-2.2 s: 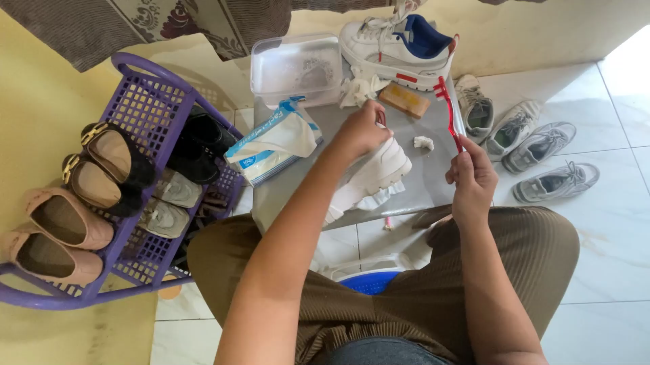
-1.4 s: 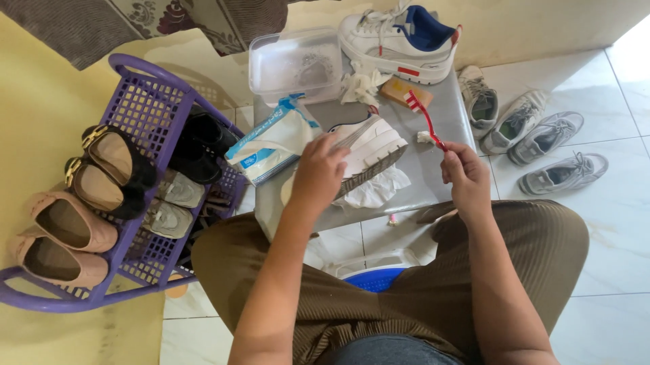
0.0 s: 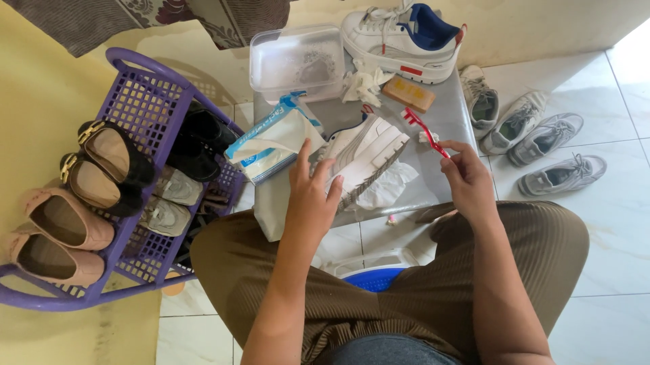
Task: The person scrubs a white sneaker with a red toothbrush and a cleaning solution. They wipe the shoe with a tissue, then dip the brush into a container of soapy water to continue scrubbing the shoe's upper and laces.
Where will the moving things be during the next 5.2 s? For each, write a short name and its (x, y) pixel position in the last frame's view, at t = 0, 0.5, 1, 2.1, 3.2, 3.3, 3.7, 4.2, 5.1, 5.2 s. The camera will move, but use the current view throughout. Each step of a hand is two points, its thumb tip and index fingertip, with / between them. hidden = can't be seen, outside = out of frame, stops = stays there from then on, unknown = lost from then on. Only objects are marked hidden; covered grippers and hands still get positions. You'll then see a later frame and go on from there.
red toothbrush: (429, 136) (424, 151) (420, 153) (420, 150) (422, 147) (404, 158) (424, 134) (415, 132) (415, 137) (428, 127)
left hand: (339, 178)/(334, 163) (341, 168)/(350, 153) stops
right hand: (447, 161)/(442, 146) (439, 165)/(436, 158) (437, 168)/(432, 161) (434, 165)/(432, 159) (434, 164)/(431, 156) (424, 170)/(421, 164) (441, 123)/(448, 134) (427, 113)/(435, 121) (424, 120)/(435, 128) (441, 113)/(448, 121)

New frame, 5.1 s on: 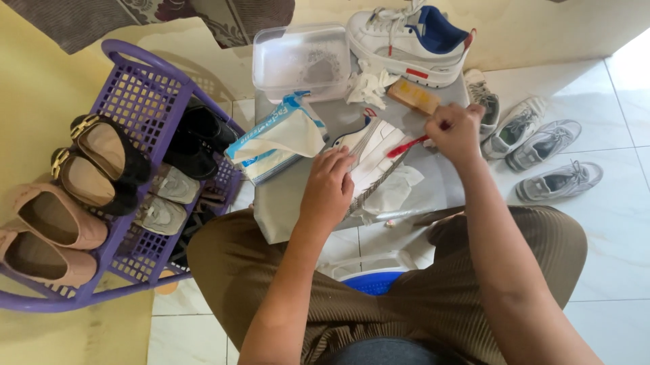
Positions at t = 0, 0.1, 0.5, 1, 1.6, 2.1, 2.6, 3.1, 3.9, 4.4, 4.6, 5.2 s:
red toothbrush: (418, 140) (432, 130) (428, 129) (411, 144) (427, 134) (418, 138) (431, 128) (414, 145) (428, 134) (422, 137) (433, 130) (421, 143)
right hand: (427, 123)/(438, 131) (445, 116)/(452, 125) (443, 114)/(449, 123) (424, 124)/(432, 130) (438, 117)/(446, 123) (428, 120)/(437, 126) (445, 112)/(454, 117) (429, 125)/(436, 132) (442, 116)/(452, 123) (440, 119)/(449, 128) (453, 113)/(462, 123) (433, 125)/(442, 133)

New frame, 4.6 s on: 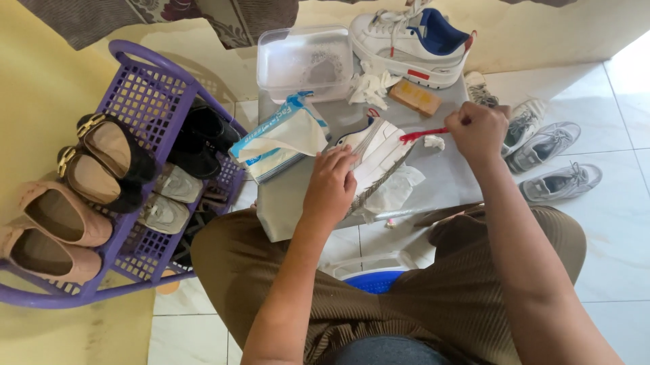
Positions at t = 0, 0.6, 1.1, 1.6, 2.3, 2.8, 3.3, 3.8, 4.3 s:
red toothbrush: (435, 132) (422, 144) (429, 142) (439, 139) (436, 137) (425, 143) (438, 137) (421, 146) (435, 143)
right hand: (454, 115)/(463, 124) (434, 127)/(443, 135) (446, 129)/(453, 136) (452, 127)/(460, 135) (454, 124)/(460, 130) (442, 130)/(449, 135) (456, 126)/(463, 132) (440, 133)/(445, 139) (451, 129)/(458, 135)

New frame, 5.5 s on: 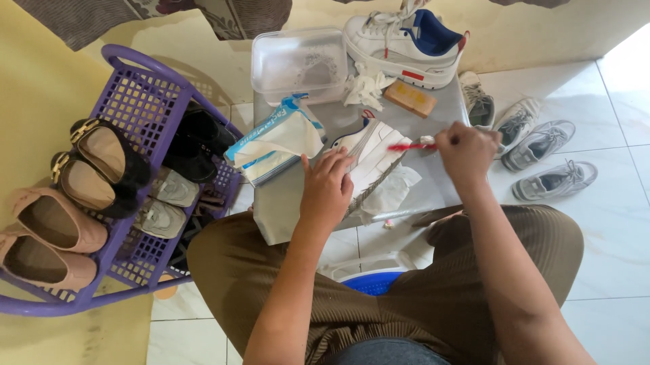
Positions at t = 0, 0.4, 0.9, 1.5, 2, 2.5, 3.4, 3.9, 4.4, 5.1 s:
red toothbrush: (424, 146) (413, 155) (420, 149) (407, 165) (426, 146) (415, 156) (430, 143) (413, 156) (433, 142) (429, 145)
right hand: (442, 132)/(448, 139) (429, 140)/(439, 144) (436, 134)/(446, 141) (425, 148)/(433, 159) (447, 134)/(456, 145) (434, 144)/(445, 151) (452, 135)/(460, 145) (432, 144)/(441, 152) (452, 132)/(462, 141) (448, 137)/(457, 146)

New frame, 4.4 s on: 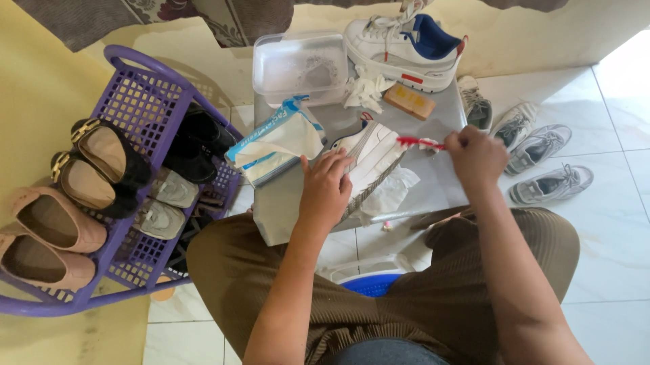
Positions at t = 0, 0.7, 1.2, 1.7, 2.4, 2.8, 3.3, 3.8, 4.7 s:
red toothbrush: (433, 145) (428, 148) (428, 151) (419, 149) (408, 152) (403, 159) (423, 149) (396, 177) (391, 182)
right hand: (451, 136)/(461, 144) (447, 140)/(456, 149) (449, 142)/(458, 150) (440, 141)/(449, 149) (425, 143)/(438, 153) (421, 148)/(431, 159) (443, 141)/(452, 153) (411, 168)/(422, 176) (411, 172)/(420, 181)

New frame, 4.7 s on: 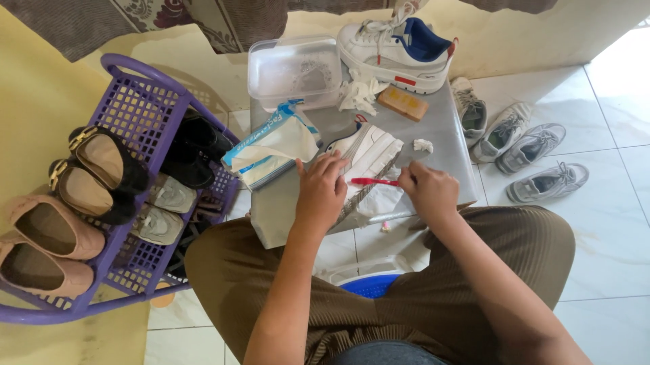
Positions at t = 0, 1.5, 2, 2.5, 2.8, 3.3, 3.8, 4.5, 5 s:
red toothbrush: (387, 182) (408, 162) (425, 149) (409, 162) (408, 163) (424, 150) (408, 166) (414, 159) (424, 154)
right hand: (406, 172)/(416, 181) (426, 154)/(436, 164) (440, 141)/(450, 153) (426, 154)/(436, 165) (425, 155)/(434, 164) (441, 142)/(451, 154) (422, 157)/(430, 164) (430, 151)/(438, 160) (440, 148)/(447, 159)

